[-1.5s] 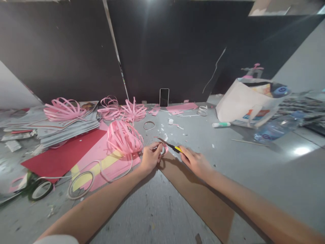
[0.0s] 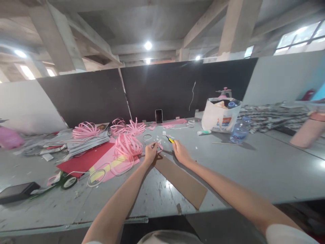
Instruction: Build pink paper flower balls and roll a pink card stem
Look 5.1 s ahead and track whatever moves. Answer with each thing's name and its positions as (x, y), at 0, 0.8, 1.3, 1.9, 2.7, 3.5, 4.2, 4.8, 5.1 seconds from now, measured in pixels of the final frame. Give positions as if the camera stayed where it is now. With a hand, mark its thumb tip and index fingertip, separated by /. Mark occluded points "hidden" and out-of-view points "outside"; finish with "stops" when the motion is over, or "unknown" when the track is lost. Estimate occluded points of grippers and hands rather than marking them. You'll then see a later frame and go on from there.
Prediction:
yellow and black utility knife: (171, 140) (180, 154) stops
right hand: (173, 144)/(171, 144) (164, 147)/(160, 141) (162, 147)/(160, 146) (162, 148)/(162, 149) (162, 147)/(164, 151) (162, 147)/(164, 151) (161, 148)/(159, 147) (162, 147)/(161, 149) (161, 147)/(162, 149)

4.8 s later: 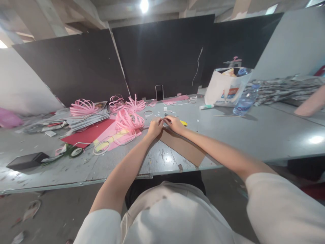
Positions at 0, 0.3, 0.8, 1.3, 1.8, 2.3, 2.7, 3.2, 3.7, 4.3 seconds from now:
right hand: (164, 120)/(163, 122) (163, 119)/(163, 122) (164, 119)/(163, 122) (164, 119)/(164, 122) (164, 119)/(164, 121) (164, 119)/(163, 122) (164, 120)/(165, 123) (165, 120)/(166, 122) (168, 115)/(171, 121) (162, 117)/(164, 125)

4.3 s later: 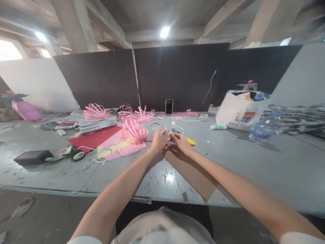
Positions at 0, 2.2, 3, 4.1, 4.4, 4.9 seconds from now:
pink paper strip: (169, 137) (165, 137) (162, 136) (164, 147) (164, 147) (165, 138)
pink looped paper flower ball: (135, 131) (135, 138) (135, 139) (131, 139) (131, 139) (128, 136)
left hand: (167, 132)/(170, 134) (131, 125)/(126, 121) (130, 129)/(127, 124) (115, 124)/(116, 125) (116, 125)/(118, 128) (149, 140)/(149, 136)
right hand: (170, 133)/(170, 141) (171, 131)/(167, 134) (167, 133)/(163, 139) (161, 140)/(160, 148) (161, 141)/(160, 149) (167, 133)/(169, 144)

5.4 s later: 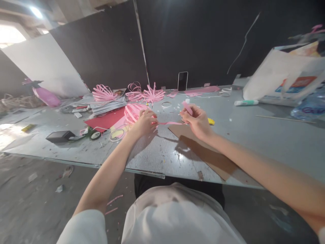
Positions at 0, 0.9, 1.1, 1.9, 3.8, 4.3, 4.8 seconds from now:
pink paper strip: (184, 117) (188, 110) (188, 106) (189, 116) (192, 110) (189, 107) (188, 108)
right hand: (181, 113)/(184, 116) (195, 102)/(186, 108) (196, 99)/(186, 101) (194, 99)/(192, 113) (195, 99)/(191, 102) (202, 94)/(201, 104) (202, 95)/(201, 98)

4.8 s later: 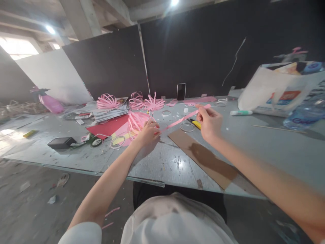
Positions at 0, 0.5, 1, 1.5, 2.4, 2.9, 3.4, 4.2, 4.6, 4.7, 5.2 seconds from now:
pink paper strip: (186, 117) (186, 115) (185, 117) (183, 118) (183, 128) (183, 132) (183, 131) (169, 129) (167, 129) (167, 128) (166, 119)
pink looped paper flower ball: (138, 123) (138, 123) (138, 123) (138, 123) (143, 126) (146, 126) (149, 125) (156, 130) (158, 130) stops
left hand: (160, 134)/(160, 136) (160, 134)/(160, 137) (160, 134)/(159, 137) (160, 131)/(163, 132) (129, 109)/(129, 107) unknown
right hand: (199, 106)/(198, 108) (198, 106)/(198, 110) (202, 104)/(200, 115) (205, 103)/(199, 116) (194, 108)/(192, 120) (186, 115)/(186, 126) (184, 116)/(186, 128) (164, 124)/(168, 132) (160, 127)/(162, 133) (160, 127)/(163, 131) (163, 116)/(164, 122)

